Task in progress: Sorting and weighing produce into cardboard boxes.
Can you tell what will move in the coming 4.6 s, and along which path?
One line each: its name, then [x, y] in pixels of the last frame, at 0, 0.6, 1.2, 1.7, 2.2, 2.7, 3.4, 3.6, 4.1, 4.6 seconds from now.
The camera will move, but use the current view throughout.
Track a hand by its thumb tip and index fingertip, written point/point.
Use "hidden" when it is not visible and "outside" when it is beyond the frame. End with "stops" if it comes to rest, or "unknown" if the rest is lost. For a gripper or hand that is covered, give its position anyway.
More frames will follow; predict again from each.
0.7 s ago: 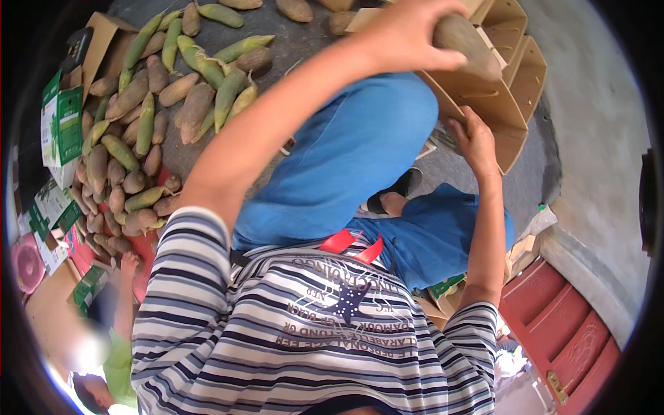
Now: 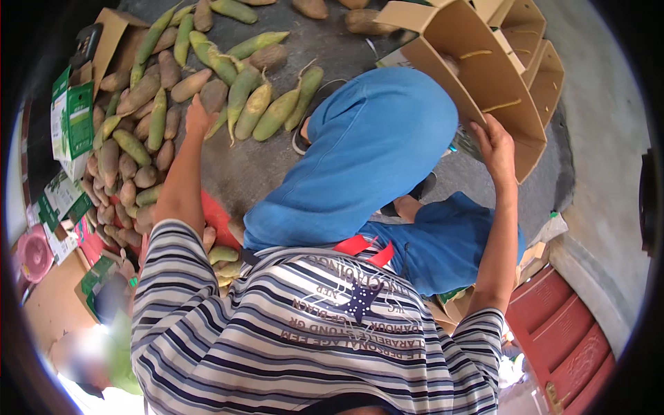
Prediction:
brown oblong radish: [212, 99] [217, 86] [510, 86] [472, 69] [441, 59] [415, 52] stops
yellowish green radish: [253, 110] [253, 110] [253, 110] [253, 110] [257, 109] [249, 105] [454, 81] stops
plump green radish with long root: [276, 114] [276, 114] [276, 114] [276, 114] [276, 114] [276, 114] [276, 114] [276, 114] [279, 109] outside
left hand: [217, 112]/[199, 93] [224, 85]/[206, 83] [495, 95]/[522, 59] [294, 48]/[285, 33] [268, 93]/[261, 81] [236, 88]/[228, 78] [364, 2]/outside [298, 67]/[289, 58] [283, 128]/[265, 116] [352, 37]/[337, 9]
right hand: [474, 126]/[476, 117] [467, 123]/[475, 117] [464, 122]/[470, 114] [466, 122]/[473, 113] [464, 122]/[472, 112] [455, 114]/[464, 110] [459, 116]/[467, 110] [467, 120]/[475, 114] [468, 121]/[477, 118] [463, 120]/[473, 116]

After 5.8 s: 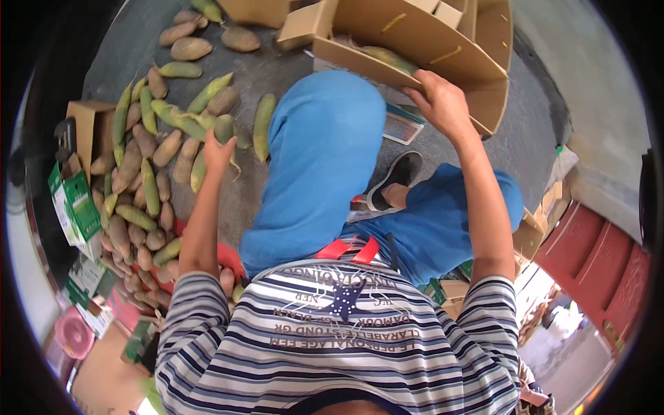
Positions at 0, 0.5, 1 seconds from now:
long green radish with root: [224, 132] outside [378, 42]
left hand: [233, 135]/[214, 125] [303, 10]/outside [302, 115]/[292, 77]

